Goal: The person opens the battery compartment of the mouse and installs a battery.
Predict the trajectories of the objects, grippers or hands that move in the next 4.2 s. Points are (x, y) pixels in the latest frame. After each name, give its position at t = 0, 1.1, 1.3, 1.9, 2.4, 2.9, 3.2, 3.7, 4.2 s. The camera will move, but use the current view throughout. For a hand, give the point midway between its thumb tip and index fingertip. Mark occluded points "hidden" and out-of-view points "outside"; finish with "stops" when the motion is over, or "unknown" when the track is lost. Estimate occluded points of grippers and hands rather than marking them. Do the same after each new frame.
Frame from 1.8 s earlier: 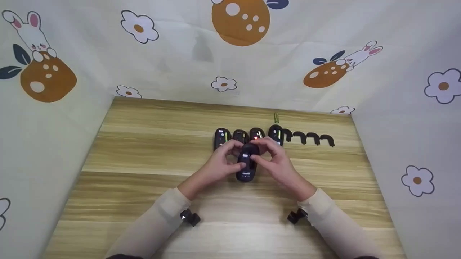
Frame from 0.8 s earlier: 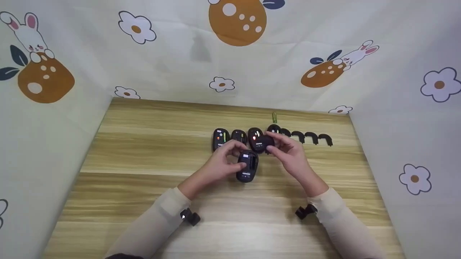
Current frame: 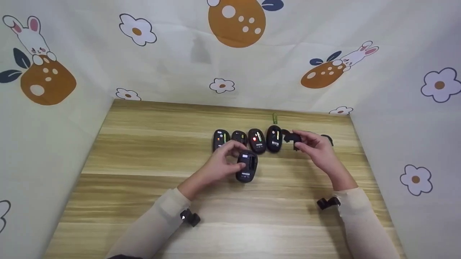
black curved battery cover: (292, 137) (333, 132) (337, 133) (341, 134) (339, 136) stops
right hand: (293, 140) (332, 134) (337, 134) (339, 136) (338, 137) (338, 139) (338, 139) (336, 129) (308, 120)

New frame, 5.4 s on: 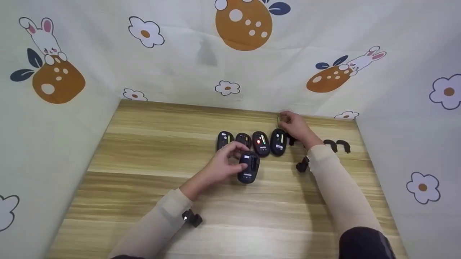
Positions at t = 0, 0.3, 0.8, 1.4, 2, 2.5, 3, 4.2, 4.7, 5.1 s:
green and black battery: (279, 121) (279, 121) (281, 120) (286, 116) (290, 114) (285, 122) (278, 131) (257, 155) (255, 157) (255, 159)
right hand: (276, 120) (275, 120) (275, 123) (281, 119) (284, 117) (280, 123) (274, 131) (255, 154) (255, 155) (253, 158)

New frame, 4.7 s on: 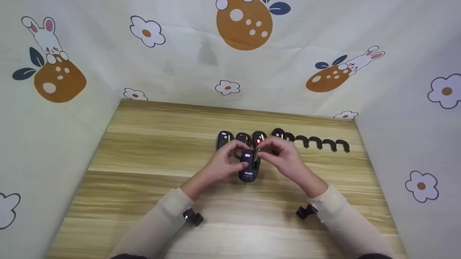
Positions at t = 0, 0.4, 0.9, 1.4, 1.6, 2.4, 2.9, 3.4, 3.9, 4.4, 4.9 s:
black wireless mouse: (249, 165) (249, 165) (249, 163) (249, 161) (249, 161) (249, 162) (249, 161) (247, 158) (245, 151) (237, 148) (232, 145)
green and black battery: (256, 155) (255, 157) (254, 159) (254, 157) (254, 157) (255, 158) (254, 157) (252, 153) (249, 147) (242, 144) (236, 141)
left hand: (245, 159) (245, 159) (244, 158) (245, 156) (245, 157) (245, 157) (243, 154) (242, 151) (238, 154) (233, 151) (227, 148)
right hand: (255, 154) (253, 157) (250, 160) (250, 156) (250, 156) (251, 156) (247, 161) (245, 161) (242, 154) (236, 151) (232, 148)

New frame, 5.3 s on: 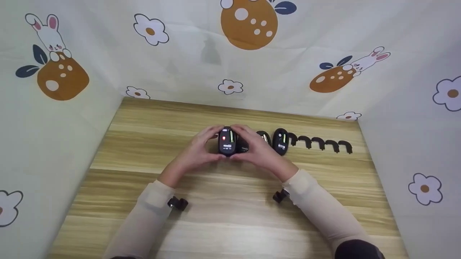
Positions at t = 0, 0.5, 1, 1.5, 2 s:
black wireless mouse: (228, 141) (219, 138) (214, 138) (211, 139) (210, 140)
green and black battery: (232, 136) (224, 134) (217, 133) stops
left hand: (221, 144) (213, 141) (207, 141) stops
right hand: (228, 144) (220, 140) (214, 140) (210, 141) (209, 143)

